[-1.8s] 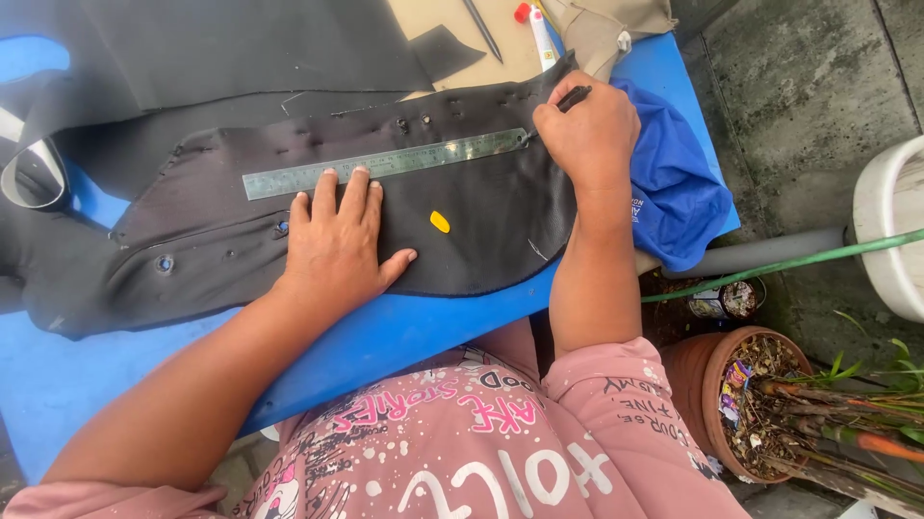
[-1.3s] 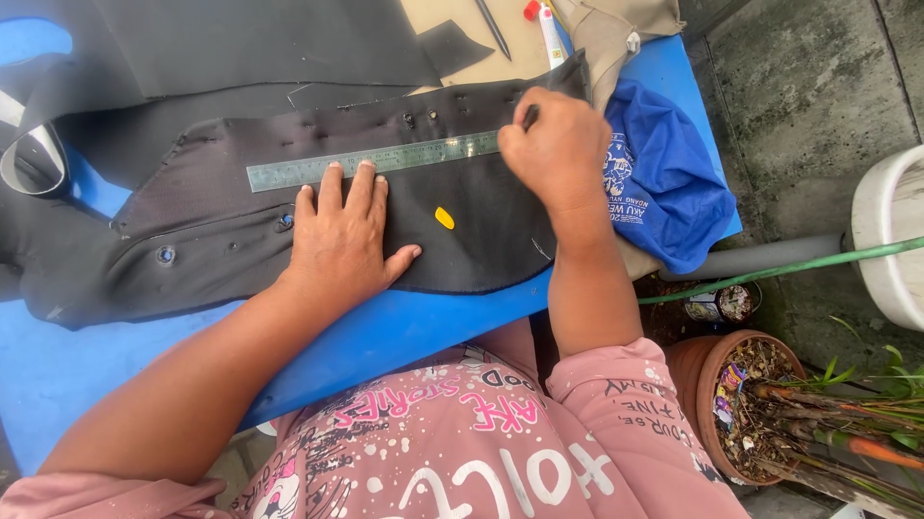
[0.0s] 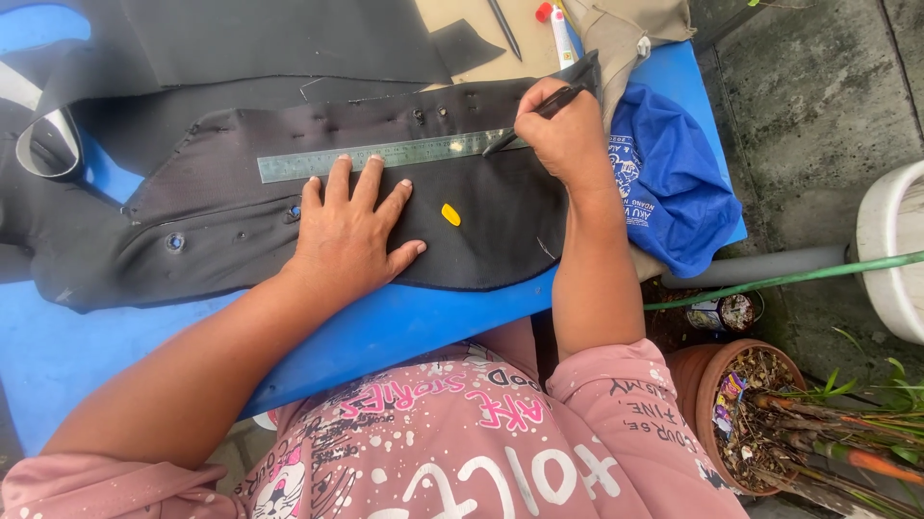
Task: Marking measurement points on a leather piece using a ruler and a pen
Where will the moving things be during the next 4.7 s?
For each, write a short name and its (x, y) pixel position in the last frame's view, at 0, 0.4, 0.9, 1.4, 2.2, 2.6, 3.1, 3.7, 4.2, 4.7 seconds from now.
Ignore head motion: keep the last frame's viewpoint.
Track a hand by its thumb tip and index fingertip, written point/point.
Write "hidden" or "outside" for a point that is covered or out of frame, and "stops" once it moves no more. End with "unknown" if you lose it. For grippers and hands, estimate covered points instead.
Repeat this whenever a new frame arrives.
black pen: (534, 118) (558, 112) (340, 137) (306, 174) (416, 144) (478, 101) (318, 149) (372, 118) (429, 113) (492, 109)
left hand: (420, 248)/(404, 182) (420, 248)/(404, 182) (428, 245)/(408, 180) (434, 236)/(395, 206) (406, 228)/(380, 175) (414, 245)/(393, 174) (428, 260)/(400, 183) stops
right hand: (528, 125)/(520, 125) (547, 115)/(545, 114) (335, 142)/(325, 137) (276, 190)/(274, 190) (399, 149)/(398, 143) (455, 99)/(460, 97) (303, 157)/(302, 155) (352, 126)/(353, 124) (413, 116)/(415, 117) (475, 107)/(474, 109)

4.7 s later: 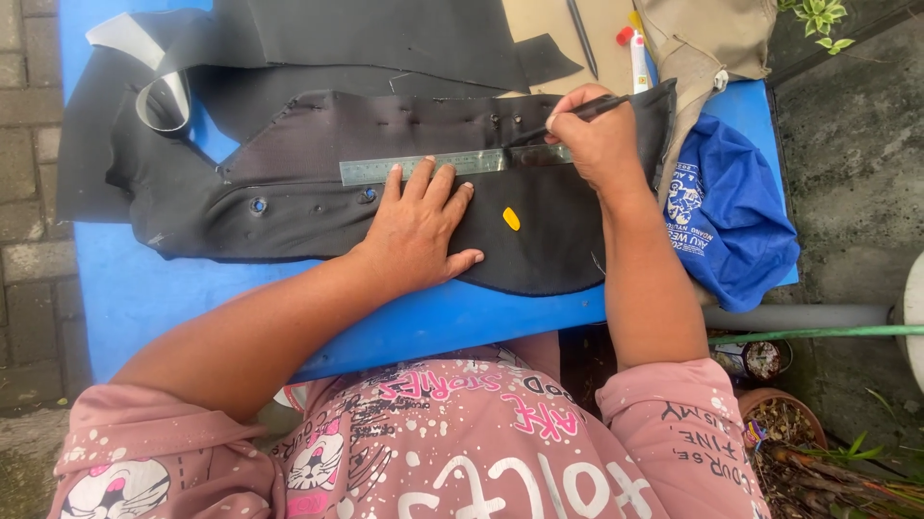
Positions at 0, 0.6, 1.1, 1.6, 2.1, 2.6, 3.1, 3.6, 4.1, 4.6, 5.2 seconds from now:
metal ruler: (474, 161) (470, 160) (473, 160) (464, 155) (456, 153) (455, 154) (442, 147) (449, 150) stops
black pen: (567, 121) (584, 124) (641, 118) (643, 119) (642, 119) (569, 109) (581, 108) (467, 91) (366, 94) (378, 84) (439, 84)
left hand: (482, 258)/(467, 184) (480, 257)/(467, 182) (478, 256)/(466, 181) (473, 235)/(450, 162) (453, 204)/(431, 140) (412, 155)/(408, 153) (468, 222)/(448, 152) (466, 237)/(440, 159) (473, 235)/(443, 167) (470, 237)/(442, 161) (471, 236)/(443, 156)
right hand: (551, 117)/(549, 119) (574, 123)/(572, 124) (629, 124)/(626, 122) (636, 120)/(635, 118) (634, 122)/(631, 119) (543, 135)/(548, 133) (548, 117)/(561, 102) (440, 102)/(452, 90) (342, 103)/(352, 98) (355, 98)/(365, 92) (418, 95)/(422, 91)

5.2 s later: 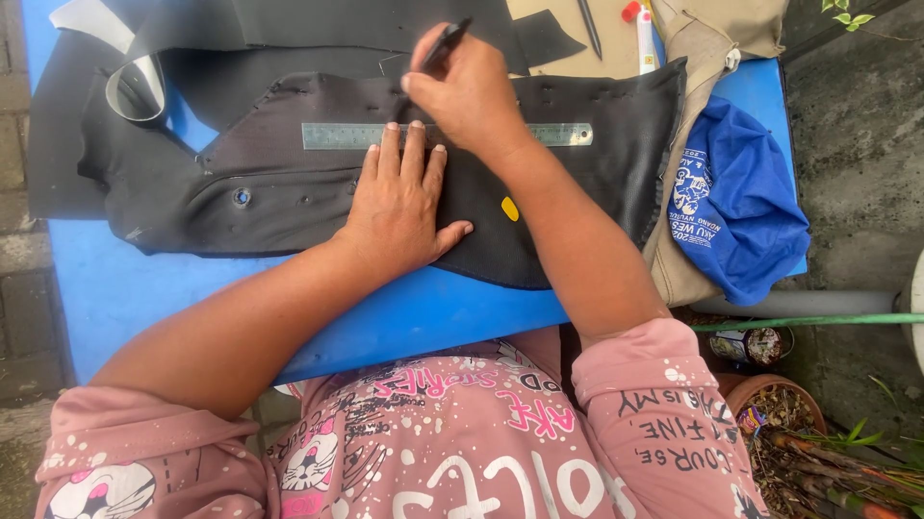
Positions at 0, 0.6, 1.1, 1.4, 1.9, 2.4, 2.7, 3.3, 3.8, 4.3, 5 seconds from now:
black pen: (433, 68) (575, 75) (625, 84) (640, 91) (638, 125) (627, 150) (526, 160) (502, 148) (585, 119) (598, 117) (342, 117)
left hand: (469, 229)/(439, 145) (473, 226)/(440, 145) (470, 227)/(439, 146) (471, 227)/(439, 146) (471, 226)/(437, 146) (467, 225)/(436, 149) (469, 224)/(436, 147) (469, 225)/(437, 148) (472, 224)/(439, 143) (470, 226)/(437, 145) (461, 211)/(442, 165)
right hand: (411, 80)/(415, 76) (557, 81)/(561, 75) (603, 89)/(614, 84) (621, 91)/(629, 90) (624, 122)/(629, 125) (614, 146)/(619, 149) (534, 160)/(531, 157) (483, 142)/(490, 150) (568, 124)/(574, 122) (582, 125)/(585, 119) (320, 127)/(326, 125)

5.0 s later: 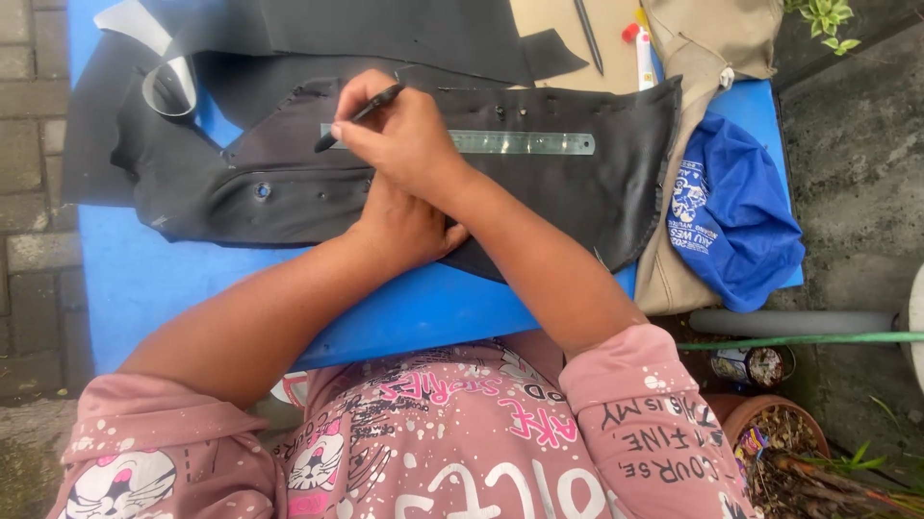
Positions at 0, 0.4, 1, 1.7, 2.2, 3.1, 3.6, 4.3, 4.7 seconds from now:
black pen: (360, 117) (404, 126) (430, 116) (545, 128) (587, 130) (467, 85) (382, 80) (464, 74) (543, 91)
left hand: (467, 213)/(450, 170) (473, 227)/(452, 148) (470, 211)/(447, 209) (444, 185)/(435, 151) (439, 188)/(433, 149) (463, 228)/(434, 151) (465, 229)/(431, 143) (464, 228)/(433, 152) (464, 225)/(436, 151)
right hand: (338, 125)/(345, 123) (396, 140)/(394, 139) (416, 125)/(417, 123) (525, 131)/(532, 129) (568, 133)/(577, 125) (435, 90)/(450, 84) (361, 87)/(370, 85) (449, 86)/(450, 82) (523, 95)/(528, 94)

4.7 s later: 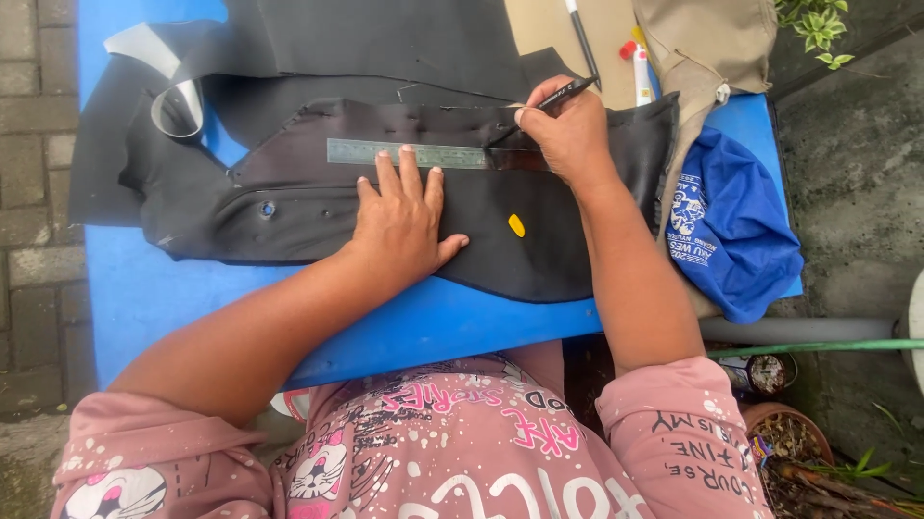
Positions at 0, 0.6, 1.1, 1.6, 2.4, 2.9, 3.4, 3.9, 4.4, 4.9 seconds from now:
black pen: (541, 110) (624, 116) (595, 134) (527, 166) (598, 151) (637, 143) (643, 141) (562, 125) (379, 102) (397, 102)
right hand: (522, 113)/(527, 112) (608, 124)/(608, 118) (574, 129)/(585, 125) (500, 177)/(509, 160) (579, 158)/(582, 153) (623, 154)/(619, 149) (631, 144)/(630, 142) (519, 134)/(528, 129) (361, 116)/(361, 112) (390, 115)/(383, 111)

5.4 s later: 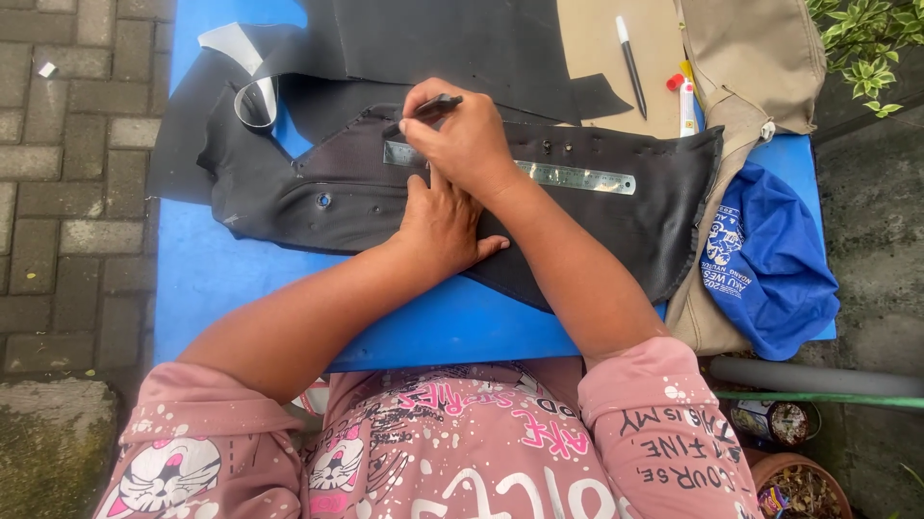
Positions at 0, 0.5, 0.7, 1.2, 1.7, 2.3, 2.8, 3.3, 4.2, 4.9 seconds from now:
black pen: (424, 115) (411, 141) (412, 151) (469, 145) (604, 164) (660, 163) (684, 161) (620, 151) (676, 155) (440, 112)
left hand: (504, 244)/(479, 173) (507, 230)/(477, 181) (513, 227)/(470, 193) (509, 268)/(499, 219) (511, 242)/(510, 190) (505, 242)/(502, 181) (507, 245)/(508, 180) (510, 245)/(509, 182) (511, 241)/(504, 178) (512, 240)/(498, 188)
right hand: (410, 125)/(408, 121) (391, 152)/(393, 150) (392, 160)/(398, 158) (453, 155)/(452, 147) (581, 168)/(587, 158) (630, 172)/(636, 166) (672, 173)/(667, 168) (598, 149)/(603, 149) (668, 153)/(671, 148) (418, 123)/(419, 120)

